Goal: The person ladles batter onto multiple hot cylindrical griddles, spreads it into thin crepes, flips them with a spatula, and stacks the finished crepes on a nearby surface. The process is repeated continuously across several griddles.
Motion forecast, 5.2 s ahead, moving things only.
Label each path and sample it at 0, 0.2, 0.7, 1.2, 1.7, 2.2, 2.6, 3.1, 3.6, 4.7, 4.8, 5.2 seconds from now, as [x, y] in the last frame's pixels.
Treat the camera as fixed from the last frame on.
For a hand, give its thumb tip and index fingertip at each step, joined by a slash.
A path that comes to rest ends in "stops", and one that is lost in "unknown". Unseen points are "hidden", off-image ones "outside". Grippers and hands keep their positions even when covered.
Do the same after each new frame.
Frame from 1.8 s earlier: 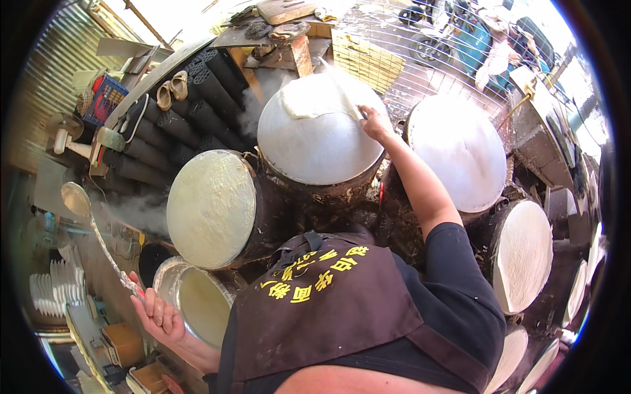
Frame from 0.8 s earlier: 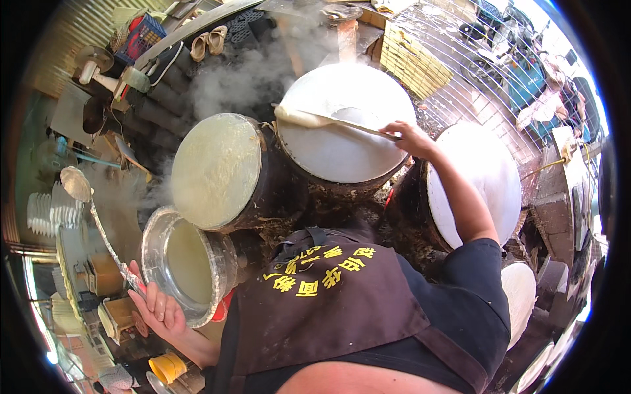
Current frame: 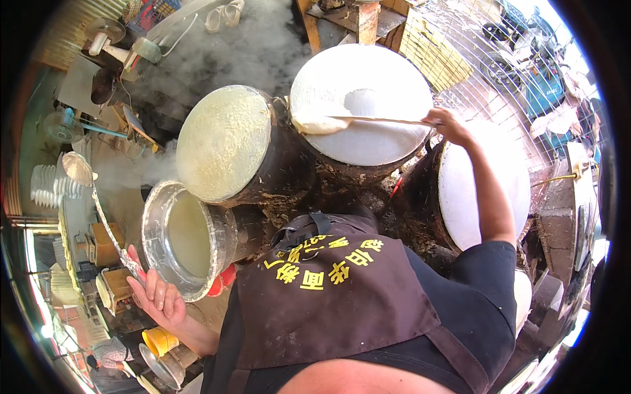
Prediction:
long-handled metal ladle: [102, 215] [103, 217] [107, 200] [104, 179] [109, 157] [118, 149] [153, 121] [260, 120] [353, 126] [298, 178] [297, 179] [294, 137]
long flat wooden batter spreader: [380, 120] [377, 101] [403, 106] [353, 161] [341, 166] [379, 156] [391, 122] [409, 134] [404, 99] [369, 110] [359, 114] [375, 149]
left hand: [127, 279]/[131, 248] [127, 280]/[131, 249] [124, 258]/[132, 229] [114, 236]/[124, 210] [115, 225]/[129, 200] [122, 232]/[138, 201] [139, 224]/[165, 190] [211, 197]/[248, 176] [321, 145]/[342, 149] [257, 214]/[277, 210] [254, 218]/[274, 212] [273, 167]/[280, 154]
right hand: [433, 128]/[424, 122] [440, 121]/[429, 114] [427, 197]/[426, 173] [362, 225]/[368, 204] [359, 224]/[363, 207] [401, 202]/[403, 187] [410, 164]/[410, 149] [406, 168]/[413, 149] [417, 133]/[415, 114] [393, 146]/[386, 127] [394, 160]/[385, 142] [377, 197]/[382, 176]

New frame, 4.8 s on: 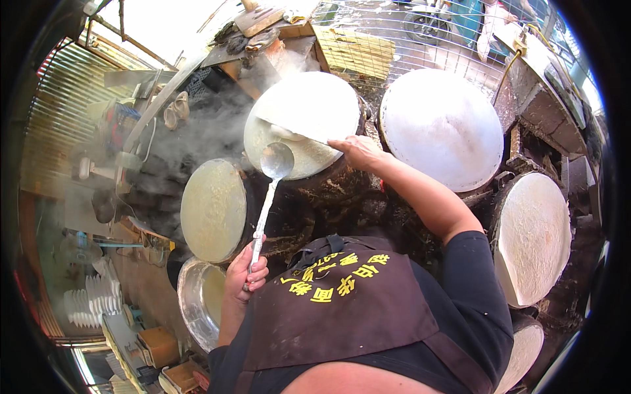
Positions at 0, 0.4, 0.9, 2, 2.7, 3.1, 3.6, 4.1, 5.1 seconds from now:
long-handled metal ladle: [267, 204] [254, 175] [276, 176] [316, 226] [397, 252] [405, 255] [394, 265] [370, 310] [404, 360]
long flat wooden batter spreader: [298, 134] [326, 153] [300, 171] [290, 214] [324, 278] [337, 295] [323, 306] [298, 318] [323, 372]
large thin round crepe: [533, 238] [533, 238] [533, 238] [533, 238] [539, 248] [550, 246] [583, 281] [431, 378] outside
left hand: [246, 247]/[262, 238] [248, 204]/[252, 194] [300, 197]/[298, 195] [259, 237]/[263, 254] [332, 269]/[354, 265] [340, 284]/[364, 274] [321, 293]/[350, 289] [304, 312]/[328, 312] [322, 364]/[340, 376]
right hand: [347, 153]/[332, 144] [351, 190]/[344, 171] [309, 212]/[310, 191] [320, 261]/[313, 242] [513, 274]/[530, 260] [551, 254]/[546, 256] unknown

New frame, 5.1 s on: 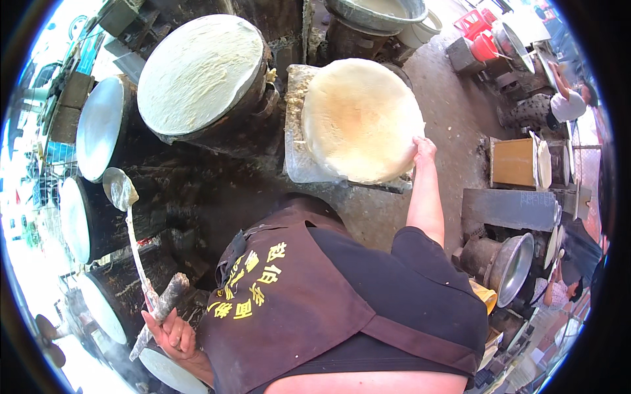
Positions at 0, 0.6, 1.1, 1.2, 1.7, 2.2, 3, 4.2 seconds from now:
long-handled metal ladle: [133, 243] [167, 322] [248, 383] [274, 374] [298, 349] [290, 349] outside [81, 282]
long flat wooden batter spreader: [159, 315] [204, 361] [182, 362] [197, 360] [215, 345] [234, 341] [254, 377] [86, 230]
large thin round crepe: [362, 120] [347, 104] stops
left hand: [143, 317]/[158, 300] [194, 356]/[188, 338] [280, 376]/[274, 376] [299, 364]/[293, 367] [324, 352]/[311, 355] [311, 352]/[306, 346] outside [92, 295]/[89, 286]
right hand: [412, 137]/[415, 135] [185, 252]/[167, 246] [210, 339]/[198, 341] [216, 335]/[206, 338] [230, 324]/[219, 327] [235, 316]/[229, 321] [230, 345]/[234, 352] [111, 220]/[98, 218]

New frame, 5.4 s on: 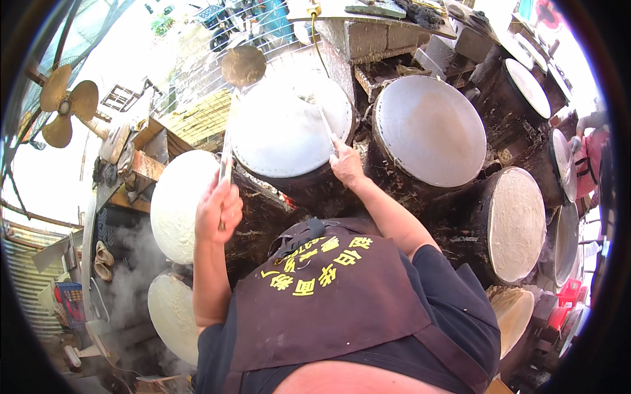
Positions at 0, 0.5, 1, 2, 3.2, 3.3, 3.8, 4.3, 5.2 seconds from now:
long-handled metal ladle: [231, 128] [144, 193] [141, 201] [170, 193] [167, 198] [169, 201] [169, 198] [172, 200] [203, 171]
long flat wooden batter spreader: [326, 126] [336, 112] [327, 96] [274, 112] [285, 115] [295, 124] [305, 116] [309, 109] [299, 169]
left hand: [223, 182]/[226, 163] [165, 275]/[172, 244] [158, 286]/[166, 258] [198, 289]/[201, 258] [209, 301]/[209, 264] [210, 303]/[210, 265] [209, 303]/[212, 264] [206, 306]/[217, 269] [208, 249]/[215, 219]
right hand: [337, 156]/[335, 137] [340, 136]/[336, 119] [337, 127]/[330, 111] [312, 128]/[298, 118] [318, 108]/[306, 108] [323, 111]/[311, 113] [329, 102]/[319, 105] [344, 99]/[330, 101] [315, 185]/[311, 170]

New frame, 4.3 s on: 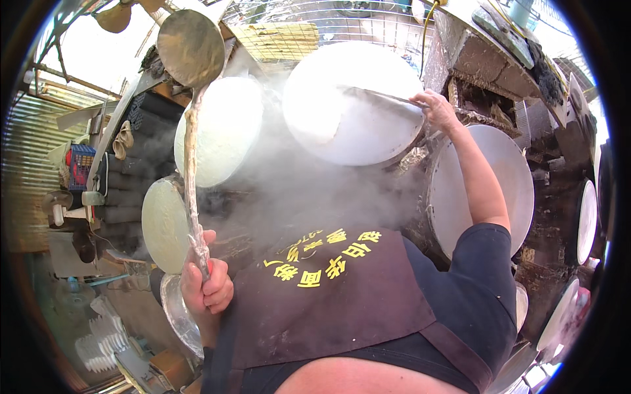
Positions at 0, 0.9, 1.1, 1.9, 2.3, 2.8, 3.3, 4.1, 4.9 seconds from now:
long-handled metal ladle: [190, 148] [235, 126] [253, 125] [270, 122] [260, 119] [299, 113] [331, 125] [293, 144] [296, 126]
long flat wooden batter spreader: [386, 97] [344, 149] [386, 168] [391, 133] [399, 126] [408, 89] [410, 104] [372, 110] [389, 148]
left hand: [182, 264]/[208, 231] [207, 207]/[229, 176] [219, 195]/[246, 174] [223, 193]/[249, 180] [206, 200]/[241, 179] [233, 189]/[269, 170] [265, 190]/[291, 177] [242, 206]/[273, 194] [274, 155]/[284, 148]
right hand: [425, 108]/[411, 102] [351, 173]/[355, 156] [385, 197]/[390, 179] [385, 184]/[393, 169] [402, 175]/[408, 158] [415, 127]/[413, 117] [407, 142]/[412, 126] [385, 140]/[382, 127] [395, 194]/[403, 174]

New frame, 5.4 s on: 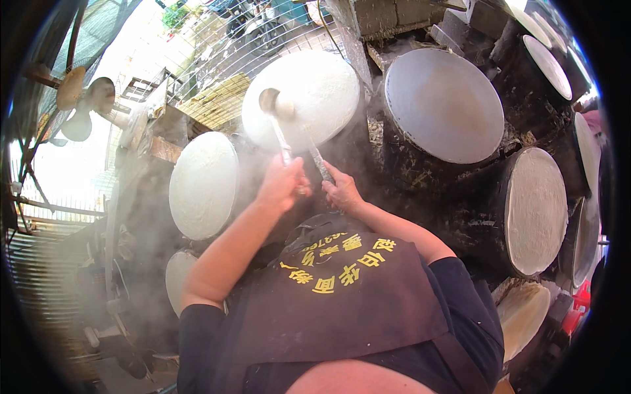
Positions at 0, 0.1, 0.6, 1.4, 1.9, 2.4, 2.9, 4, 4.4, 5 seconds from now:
long-handled metal ladle: [280, 136] [279, 147] [229, 163] [466, 108] [434, 28] [397, 55] [318, 68] [303, 71] [301, 84] [297, 73]
long flat wooden batter spreader: [317, 160] [310, 162] [294, 158] [488, 151] [486, 133] [476, 104] [482, 99] [440, 85] [430, 85] [449, 72]
left hand: [295, 155]/[297, 158] [290, 161]/[296, 165] [209, 209]/[219, 193] [448, 145]/[445, 126] [418, 66]/[419, 43] [347, 102]/[371, 97] [281, 148]/[302, 132] [282, 179]/[293, 142] [285, 197]/[294, 158] [276, 195]/[292, 159]
right hand: [326, 185]/[323, 163] [324, 189]/[320, 165] [335, 192]/[323, 171] [473, 212]/[489, 190] [468, 190]/[480, 172] [466, 151]/[477, 136] [472, 145]/[479, 126] [461, 135]/[459, 114] [458, 134]/[453, 114] [470, 120]/[463, 100]

